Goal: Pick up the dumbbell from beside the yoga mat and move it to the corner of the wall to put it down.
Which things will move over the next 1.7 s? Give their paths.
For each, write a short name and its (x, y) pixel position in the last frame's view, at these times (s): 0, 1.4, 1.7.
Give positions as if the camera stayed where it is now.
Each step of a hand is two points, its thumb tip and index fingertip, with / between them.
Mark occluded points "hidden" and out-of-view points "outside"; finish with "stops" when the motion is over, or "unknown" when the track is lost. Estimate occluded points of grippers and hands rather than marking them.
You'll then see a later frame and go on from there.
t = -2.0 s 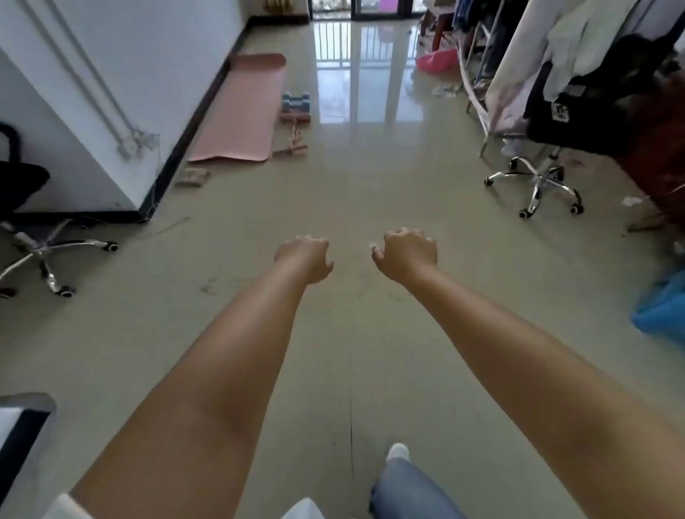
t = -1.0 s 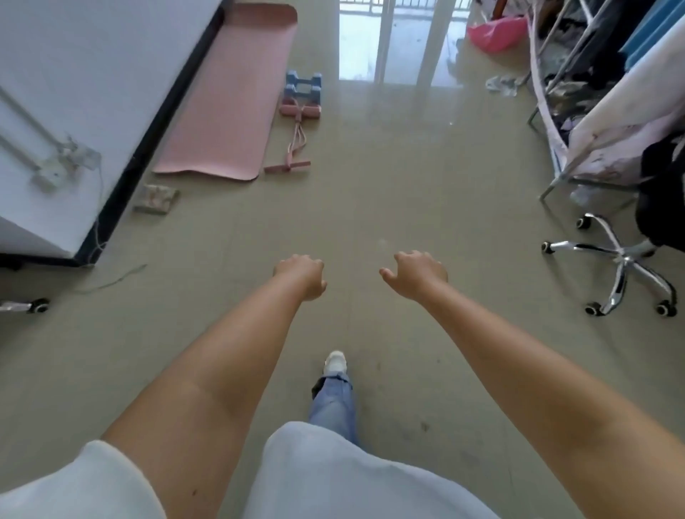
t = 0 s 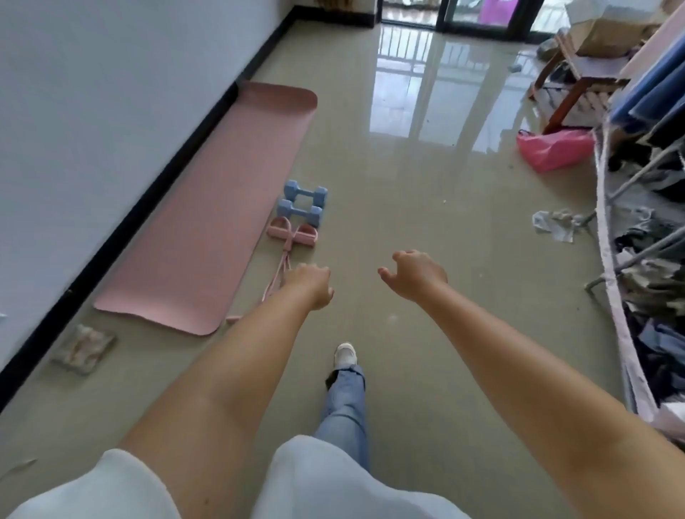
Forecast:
left hand: (330, 286)/(319, 276) (302, 145)/(298, 154) (302, 174)/(301, 184)
right hand: (381, 267)/(396, 261) (316, 122)/(318, 125) (312, 156)/(315, 159)

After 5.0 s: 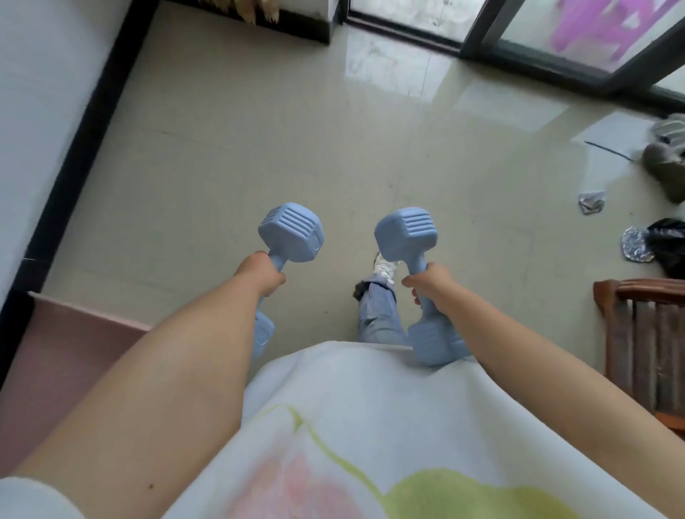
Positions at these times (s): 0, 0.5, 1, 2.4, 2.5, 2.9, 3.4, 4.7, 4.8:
light blue dumbbell: (272, 274) (317, 91) outside (271, 81) (272, 77) (263, 79) (243, 77) stops
light blue dumbbell: (422, 284) (431, 69) outside (327, 69) (330, 70) (333, 77) (317, 59) (309, 50) (309, 49)
left hand: (276, 276)/(267, 272) (321, 84)/(311, 93) outside (275, 77)/(269, 80) (276, 74)/(270, 73) (268, 81)/(266, 76) (248, 78)/(246, 77) (249, 89)/(251, 81) (250, 87)/(248, 78)
right hand: (406, 282)/(412, 283) (419, 71)/(421, 70) outside (325, 73)/(324, 68) (327, 72)/(326, 71) (329, 79)/(328, 78) (313, 61)/(312, 58) (305, 48)/(306, 43) (305, 49)/(306, 43)

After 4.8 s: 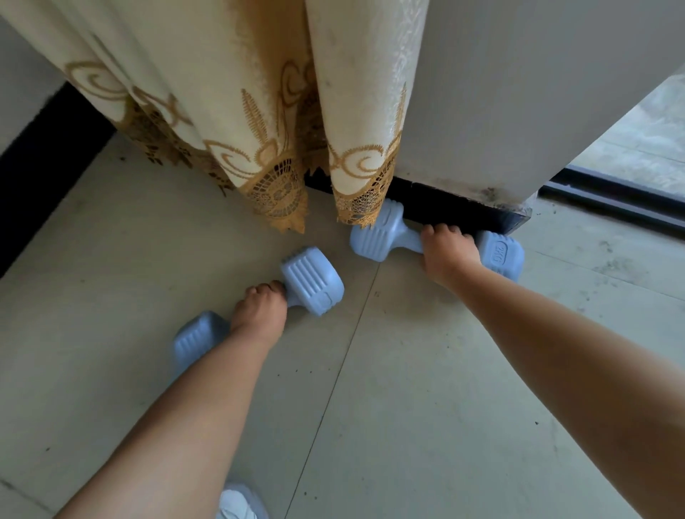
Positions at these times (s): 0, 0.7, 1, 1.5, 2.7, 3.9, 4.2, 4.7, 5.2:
light blue dumbbell: (260, 310) (383, 315) (401, 310) (401, 306) (416, 309) (411, 309) (413, 309) (401, 304) (402, 307)
light blue dumbbell: (436, 244) (433, 246) (433, 246) (433, 246) (433, 246) (426, 242) stops
left hand: (266, 342)/(263, 320) (397, 303)/(403, 294) (413, 297)/(420, 290) (359, 314)/(342, 249) (376, 299)/(354, 248) (383, 266)/(345, 230) (373, 283)/(335, 254) (363, 278)/(325, 249) (401, 323)/(401, 283)
right hand: (428, 246)/(428, 226) (473, 320)/(476, 304) (463, 342)/(482, 292) (439, 373)/(455, 318) (439, 340)/(485, 293) (464, 262)/(489, 260) (456, 299)/(479, 323) (442, 290)/(468, 308) (487, 333)/(496, 291)

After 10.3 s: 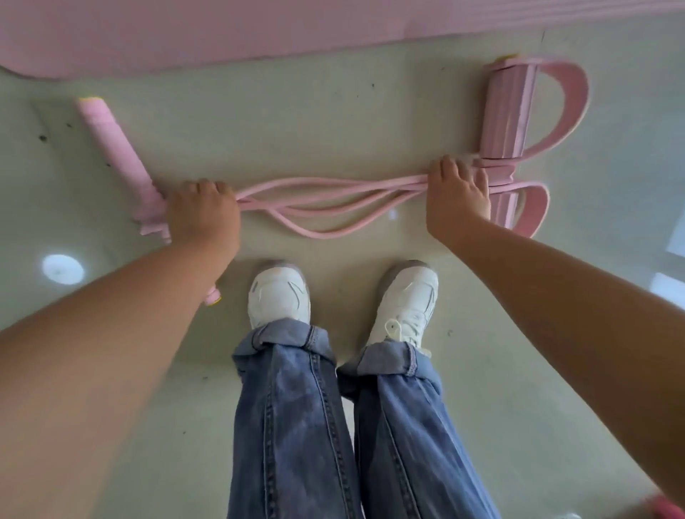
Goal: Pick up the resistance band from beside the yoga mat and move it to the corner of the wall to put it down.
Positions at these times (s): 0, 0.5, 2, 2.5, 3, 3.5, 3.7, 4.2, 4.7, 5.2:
pink pedal resistance band: (332, 200) (366, 215) hidden hidden hidden hidden hidden hidden outside outside
left hand: (215, 205)/(209, 193) (238, 217)/(243, 208) unknown
right hand: (444, 200)/(442, 152) (466, 220)/(454, 198) unknown

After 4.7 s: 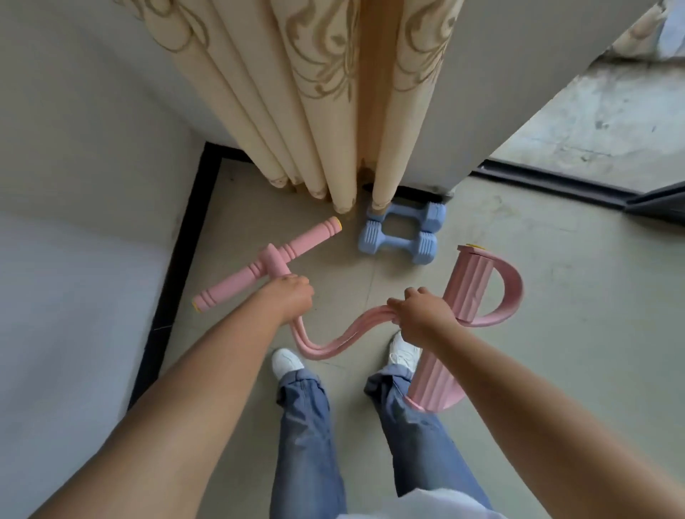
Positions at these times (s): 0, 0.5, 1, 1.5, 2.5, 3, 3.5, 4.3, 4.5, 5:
pink pedal resistance band: (337, 344) (326, 298) (327, 273) (331, 260) (325, 232) (321, 239) (321, 240) (326, 239) (325, 239) (299, 243)
left hand: (290, 296)/(297, 295) (313, 270)/(314, 271) (312, 229)/(314, 219) (320, 220)/(315, 209) (303, 223)/(301, 223) (310, 234)/(300, 230) (326, 264)/(318, 243) (303, 240)/(306, 228) (299, 235)/(298, 231) (274, 251)/(265, 234)
right hand: (399, 313)/(387, 297) (358, 291)/(356, 288) (357, 284)/(362, 274) (356, 273)/(358, 272) (344, 224)/(343, 228) (344, 232)/(351, 223) (340, 251)/(345, 243) (336, 249)/(343, 243) (339, 239)/(343, 239) (305, 248)/(306, 227)

